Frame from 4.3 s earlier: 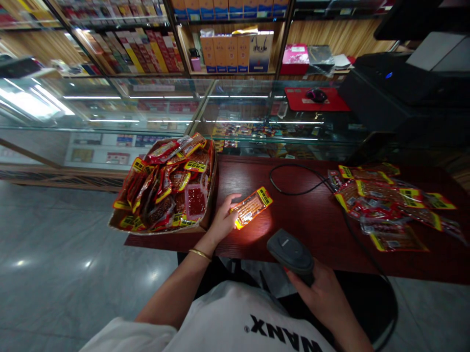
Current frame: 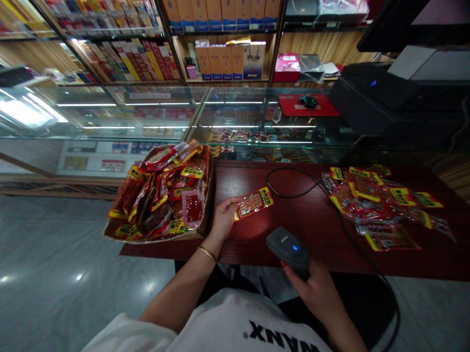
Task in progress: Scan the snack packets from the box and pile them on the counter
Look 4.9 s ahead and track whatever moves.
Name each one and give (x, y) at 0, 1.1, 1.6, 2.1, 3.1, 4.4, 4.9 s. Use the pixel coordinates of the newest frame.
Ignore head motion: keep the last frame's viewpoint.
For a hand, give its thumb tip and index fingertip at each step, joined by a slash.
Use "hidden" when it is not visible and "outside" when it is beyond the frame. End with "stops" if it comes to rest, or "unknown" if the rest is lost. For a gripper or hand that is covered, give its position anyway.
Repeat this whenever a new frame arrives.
handheld barcode scanner: (289, 250) (312, 254) (284, 242) (288, 247) (295, 247) (288, 248) (305, 250)
long yellow-edged snack packet: (253, 203) (349, 175) stops
small red snack packet: (192, 208) (192, 208) (192, 208) (182, 194) (236, 201) (242, 204) (370, 210)
left hand: (241, 202)/(241, 201) (350, 183)/(348, 175) (179, 195)/(181, 192) (176, 199)/(174, 196) (239, 199)/(242, 194) (240, 199)/(244, 197) (354, 182)/(357, 175)
right hand: (285, 264)/(283, 262) (309, 264)/(303, 256) (280, 255)/(277, 251) (284, 260)/(281, 255) (290, 260)/(286, 256) (284, 260)/(280, 256) (300, 260)/(296, 256)

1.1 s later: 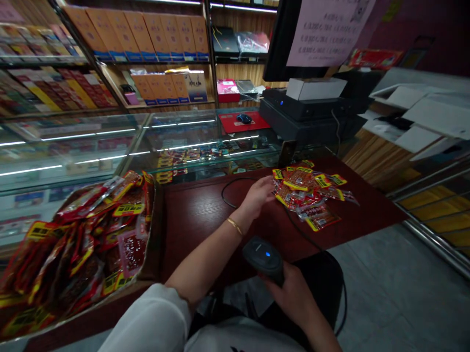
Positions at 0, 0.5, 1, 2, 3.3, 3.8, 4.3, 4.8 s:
handheld barcode scanner: (264, 259) (240, 256) (244, 261) (249, 259) (243, 262) (259, 258) (243, 249) (247, 252)
small red snack packet: (131, 251) (131, 251) (110, 244) (187, 230) (196, 230) (297, 204) stops
wide yellow-edged snack packet: hidden hidden hidden (125, 261) (125, 261) (125, 261) (125, 261) (86, 251)
left hand: (277, 186)/(276, 179) (104, 247)/(110, 242) (101, 253)/(100, 250) (187, 227)/(192, 220) (190, 226)/(196, 222) (276, 185)/(278, 179) (106, 250)/(109, 248) (83, 246)/(86, 244)
right hand: (261, 271)/(257, 265) (236, 273)/(236, 269) (241, 277)/(240, 272) (244, 274)/(243, 271) (240, 276)/(238, 273) (255, 270)/(253, 267) (238, 267)/(241, 266) (242, 268)/(245, 268)

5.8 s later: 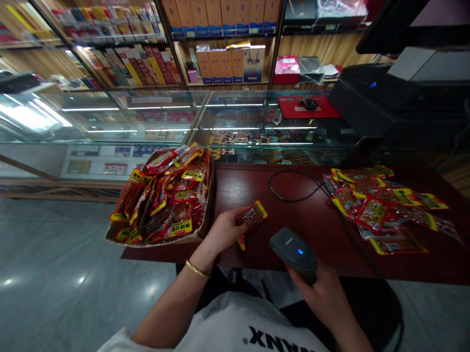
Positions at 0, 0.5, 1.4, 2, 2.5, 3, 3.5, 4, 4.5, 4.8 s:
handheld barcode scanner: (294, 253) (293, 255) (305, 257) (284, 247) (289, 247) (293, 250) (301, 248) (293, 248) stops
wide yellow-edged snack packet: (250, 221) (251, 222) (363, 219) stops
small red snack packet: (183, 212) (183, 212) (183, 212) (182, 200) (182, 190) (182, 193) (247, 217) (237, 205) (241, 208) (243, 205)
right hand: (289, 267)/(287, 260) (290, 268)/(286, 259) (306, 270)/(300, 263) (280, 259)/(279, 255) (286, 260)/(285, 258) (288, 262)/(286, 257) (294, 262)/(291, 258) (288, 263)/(286, 262) (283, 261)/(281, 259) (285, 261)/(281, 258)

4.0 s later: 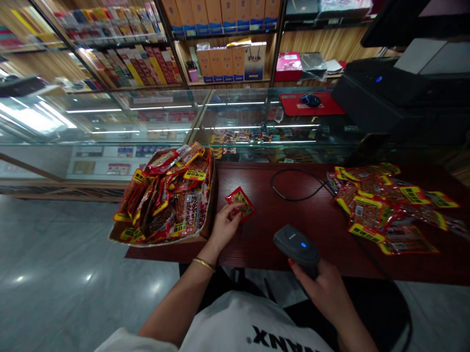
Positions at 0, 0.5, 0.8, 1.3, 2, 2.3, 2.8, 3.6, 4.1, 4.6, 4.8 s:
handheld barcode scanner: (297, 248) (291, 249) (294, 247) (307, 250) (293, 242) (293, 244) (300, 246) (299, 252) (304, 255) (313, 261) (313, 261)
small red snack packet: (239, 204) (244, 208) (245, 205) (381, 180) (379, 191) stops
clear dark snack packet: (192, 210) (192, 210) (192, 210) (192, 210) (192, 210) (193, 208) (237, 226) (245, 223) stops
left hand: (239, 213)/(245, 207) (241, 218)/(247, 208) (243, 216)/(246, 204) (365, 194)/(353, 172) (188, 210)/(181, 206) (191, 217)/(188, 200) (238, 220)/(240, 213) (248, 228)/(257, 218) (248, 229)/(258, 220) stops
right hand: (292, 263)/(289, 262) (287, 261)/(285, 259) (288, 261)/(285, 258) (305, 262)/(300, 256) (290, 253)/(289, 250) (290, 255)/(290, 253) (293, 257)/(292, 254) (295, 266)/(291, 262) (300, 270)/(296, 264) (309, 276)/(305, 271) (309, 276)/(305, 270)

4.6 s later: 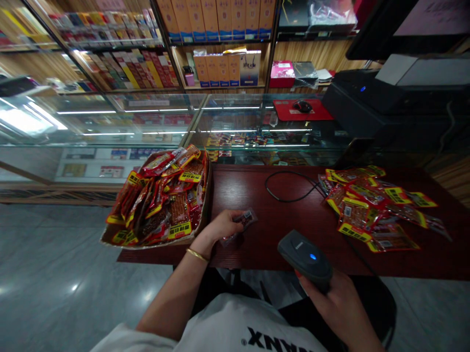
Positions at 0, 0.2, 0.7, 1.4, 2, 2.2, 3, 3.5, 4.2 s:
handheld barcode scanner: (305, 259) (305, 259) (303, 261) (314, 256) (291, 245) (288, 244) (287, 246) (291, 248) (300, 244)
clear dark snack packet: (239, 225) (239, 225) (238, 225) (366, 195) (388, 228) stops
long yellow-edged snack packet: (179, 209) (179, 209) (179, 209) (179, 209) hidden hidden (146, 211) (264, 202) (264, 209)
left hand: (243, 230)/(252, 222) (243, 229)/(251, 224) (243, 228)/(251, 224) (367, 191)/(368, 185) (189, 205)/(193, 197) (178, 209)/(177, 203) (152, 214)/(154, 206) (259, 206)/(261, 198) (264, 216)/(276, 203)
right hand: (301, 274)/(297, 269) (301, 274)/(297, 269) (300, 275)/(296, 268) (313, 267)/(306, 263) (288, 258)/(287, 255) (284, 257)/(284, 254) (283, 257)/(284, 259) (287, 258)/(285, 259) (293, 255)/(291, 249)

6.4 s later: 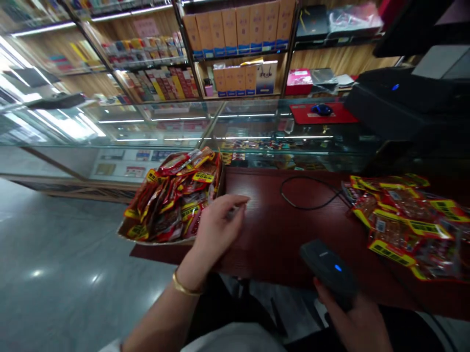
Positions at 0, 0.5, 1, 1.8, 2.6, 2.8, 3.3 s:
handheld barcode scanner: (329, 271) (317, 268) (320, 267) (330, 270) (320, 267) (319, 264) (323, 264)
small red snack packet: (200, 221) (200, 221) (202, 215) (181, 194) (264, 200) stops
left hand: (239, 209)/(246, 202) (199, 227)/(196, 218) (206, 223)/(197, 221) (168, 200)/(177, 198) (270, 200)/(276, 192) stops
right hand: (316, 284)/(317, 277) (306, 282)/(307, 280) (311, 282)/(310, 274) (317, 284)/(316, 279) (311, 280)/(307, 275) (309, 276)/(306, 270) (311, 275)/(310, 275)

